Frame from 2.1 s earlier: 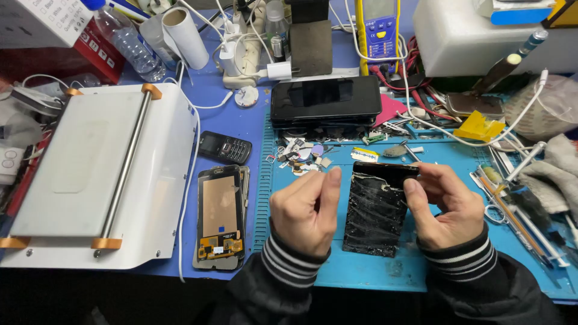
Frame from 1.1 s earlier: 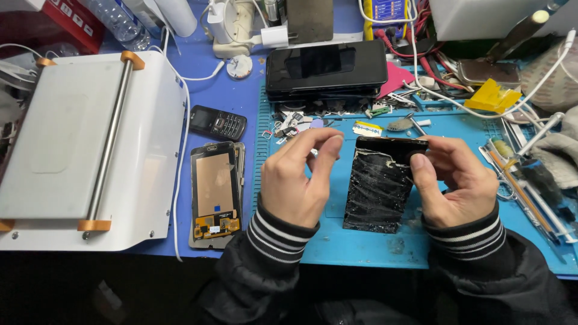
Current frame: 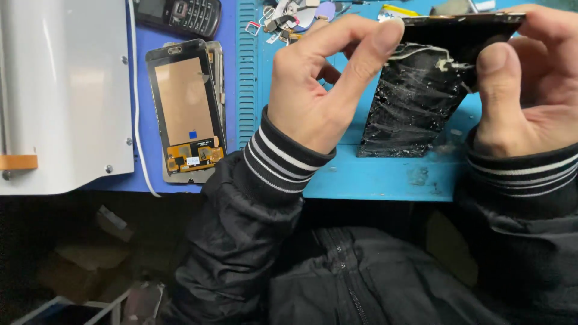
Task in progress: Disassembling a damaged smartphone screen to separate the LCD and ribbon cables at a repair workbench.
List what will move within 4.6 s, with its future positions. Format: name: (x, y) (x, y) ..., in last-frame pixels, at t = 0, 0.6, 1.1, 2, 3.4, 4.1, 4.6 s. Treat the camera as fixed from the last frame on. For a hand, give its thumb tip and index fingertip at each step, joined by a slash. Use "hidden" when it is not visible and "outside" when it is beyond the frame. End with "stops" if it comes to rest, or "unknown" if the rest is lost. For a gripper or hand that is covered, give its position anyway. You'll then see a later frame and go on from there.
left hand: (393, 40)/(396, 49) (401, 62)/(410, 43) (408, 23)/(409, 19) (399, 53)/(413, 20) (409, 13)/(391, 46) (401, 62)/(406, 37) (403, 30)/(399, 33)
right hand: (490, 51)/(518, 14) (494, 56)/(523, 12) (456, 55)/outside (440, 15)/outside (414, 52)/outside (418, 39)/(444, 0) (422, 50)/outside

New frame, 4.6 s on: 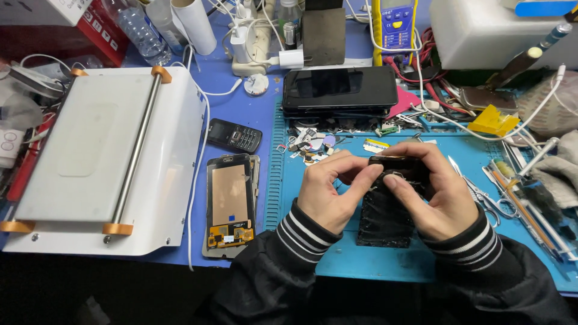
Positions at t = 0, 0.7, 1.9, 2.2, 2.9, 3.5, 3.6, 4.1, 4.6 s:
left hand: (376, 173)/(375, 174) (383, 173)/(377, 182) (372, 176)/(373, 176) (371, 189)/(378, 180) (372, 178)/(375, 178) (382, 186)/(381, 181) (368, 168)/(368, 190) (372, 184)/(377, 178) (380, 191)/(381, 182)
right hand: (390, 183)/(392, 150) (393, 185)/(385, 161) (388, 188)/(386, 154) (389, 171)/(391, 158) (386, 188)/(388, 153) (389, 182)/(390, 155) (385, 184)/(388, 157) (393, 178)/(390, 155) (385, 184)/(388, 157)

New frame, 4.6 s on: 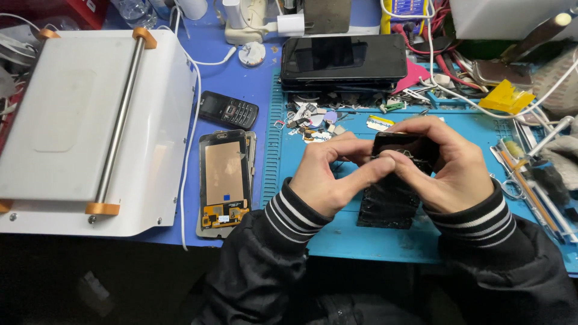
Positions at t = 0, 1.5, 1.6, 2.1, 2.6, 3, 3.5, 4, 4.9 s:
left hand: (385, 168)/(386, 159) (386, 155)/(379, 162) (384, 158)/(377, 166) (384, 166)/(382, 162) (386, 166)/(381, 164) (392, 160)/(376, 163) (389, 162)/(382, 158) stops
right hand: (390, 161)/(394, 132) (402, 165)/(400, 128) (400, 164)/(401, 122) (397, 151)/(413, 117) (403, 169)/(422, 128) (418, 148)/(418, 115) (412, 168)/(436, 125) (405, 160)/(434, 108) (408, 168)/(436, 121)

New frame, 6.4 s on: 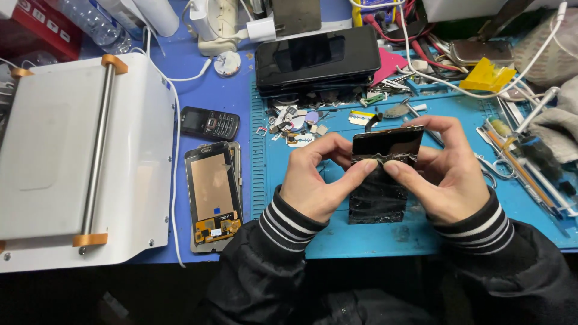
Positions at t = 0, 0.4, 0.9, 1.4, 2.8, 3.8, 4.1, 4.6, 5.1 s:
right hand: (395, 173)/(412, 126) (396, 160)/(418, 113) (401, 177)/(419, 129) (407, 163)/(427, 121) (417, 150)/(439, 115) (412, 175)/(437, 132) (423, 148)/(424, 136) (407, 177)/(403, 161) (413, 165)/(410, 156)

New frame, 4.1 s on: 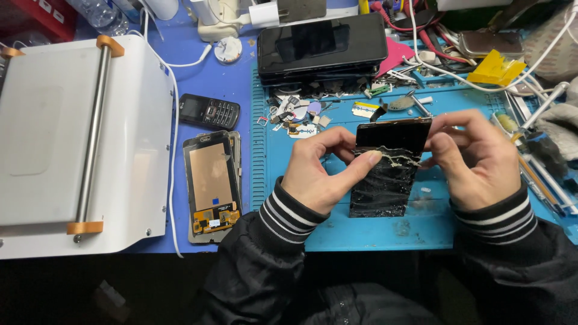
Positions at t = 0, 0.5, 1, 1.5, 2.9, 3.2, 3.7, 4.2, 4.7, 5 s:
right hand: (432, 140)/(434, 128) (413, 170)/(410, 154) (421, 157)/(418, 149) (435, 135)/(427, 134) (430, 167)/(424, 166) (423, 154)/(421, 152) (441, 150)/(433, 152) (422, 175)/(418, 173) (416, 146)/(411, 149) (410, 162)/(414, 152)

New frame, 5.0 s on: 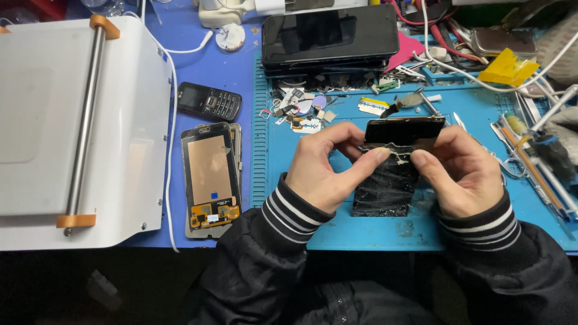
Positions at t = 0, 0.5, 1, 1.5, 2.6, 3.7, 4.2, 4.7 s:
left hand: (380, 156)/(374, 154) (383, 158)/(375, 155) (381, 158)/(376, 152) (381, 158)/(375, 153) (380, 158)/(369, 156) (379, 149)/(365, 159) stops
right hand: (416, 160)/(421, 150) (418, 152)/(413, 144) (440, 144)/(423, 155) (416, 172)/(411, 141) (423, 160)/(423, 153) (418, 150)/(415, 151) (424, 149)/(425, 165) (431, 164)/(421, 142)

